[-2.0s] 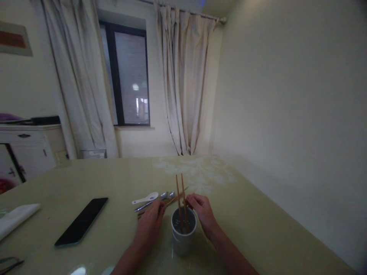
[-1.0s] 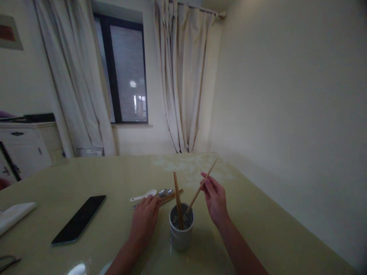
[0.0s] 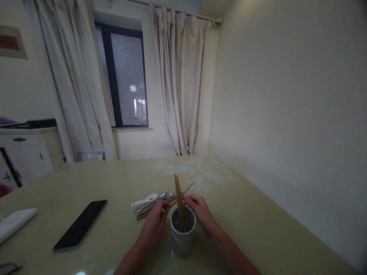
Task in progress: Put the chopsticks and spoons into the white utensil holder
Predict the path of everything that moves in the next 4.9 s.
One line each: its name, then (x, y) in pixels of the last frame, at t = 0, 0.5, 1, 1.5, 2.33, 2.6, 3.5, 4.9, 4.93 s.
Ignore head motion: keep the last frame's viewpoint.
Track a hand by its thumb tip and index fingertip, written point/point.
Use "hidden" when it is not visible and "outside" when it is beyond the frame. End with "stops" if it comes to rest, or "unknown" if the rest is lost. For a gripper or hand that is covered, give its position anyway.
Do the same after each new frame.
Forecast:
metal spoon: (166, 197) (166, 197) (166, 197) (166, 197) (166, 197) (166, 197) (166, 197) (185, 197) (186, 197)
wooden chopstick: (175, 201) (206, 182) (195, 193) (184, 198) hidden hidden hidden hidden hidden
wooden chopstick: hidden hidden (162, 206) (175, 199) (210, 181) (193, 193) (166, 205) stops
wooden chopstick: hidden hidden hidden (155, 206) (155, 206) (155, 206) (191, 190) hidden hidden
left hand: (169, 208)/(170, 210) (155, 208)/(158, 209) (157, 210)/(158, 212) (168, 207)/(170, 206) (153, 209)/(156, 204) (155, 209)/(157, 208) (162, 204)/(166, 206) (172, 210)/(175, 210) (171, 209)/(174, 208)
right hand: (184, 195)/(181, 200) (212, 178)/(209, 175) (196, 188)/(192, 183) (183, 195)/(181, 200) (215, 179)/(215, 179) (196, 189)/(194, 188) (195, 185)/(195, 185) (187, 191)/(184, 196) (189, 190)/(186, 194)

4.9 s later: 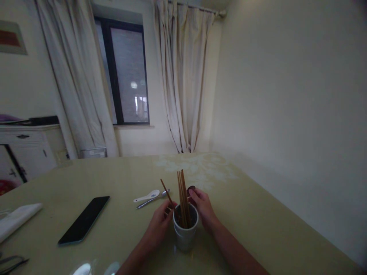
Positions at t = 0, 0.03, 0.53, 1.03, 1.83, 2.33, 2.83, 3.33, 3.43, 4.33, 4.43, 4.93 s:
metal spoon: (188, 194) (188, 193) (209, 189) (189, 203) (177, 201) (175, 204) (177, 204) (177, 206) (177, 206) (175, 208) (176, 208) (177, 206)
metal spoon: (154, 199) (154, 199) (154, 199) (165, 202) (177, 195) (204, 185) (198, 198) (194, 198) (193, 198) (191, 205) (191, 203) (190, 202)
left hand: (175, 206)/(177, 206) (174, 205)/(176, 205) (151, 204)/(154, 202) (162, 202)/(164, 206) (180, 209)/(180, 205) (172, 209)/(177, 198) (176, 212)/(177, 197) (181, 209)/(177, 203) (181, 209)/(176, 203) (180, 209)/(180, 206) (177, 209)/(180, 203) (178, 209)/(176, 200)
right hand: (189, 188)/(187, 192) (191, 187)/(188, 191) (218, 176)/(215, 176) (191, 193)/(189, 192) (186, 192)/(184, 194) (217, 177)/(217, 177) (199, 186)/(198, 188) (188, 200)/(193, 202) (186, 202)/(190, 202) (189, 196)/(188, 197) (191, 194)/(190, 194) (190, 196)/(191, 191)

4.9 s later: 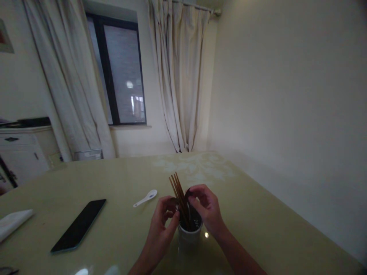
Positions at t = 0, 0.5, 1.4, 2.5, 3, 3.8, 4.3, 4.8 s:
white utensil holder: (190, 231) (190, 231) (186, 229) (182, 221) (182, 221) (183, 223) (179, 217) (179, 216)
white ceramic spoon: (147, 198) (147, 198) (153, 196) (207, 187) (190, 206) (179, 211) stops
metal spoon: (177, 208) (179, 203) (182, 196) stops
left hand: (178, 210)/(175, 201) (177, 206)/(174, 195) (151, 198)/(154, 198) (188, 225)/(182, 200) (188, 224)/(182, 201) (189, 228)/(183, 201) (183, 231)/(179, 200) unknown
right hand: (190, 197)/(190, 191) (190, 190)/(188, 187) (190, 186)/(183, 196) (213, 179)/(213, 177) (188, 196)/(190, 195) (197, 189)/(193, 187) (188, 196)/(180, 195) (173, 221)/(178, 194)

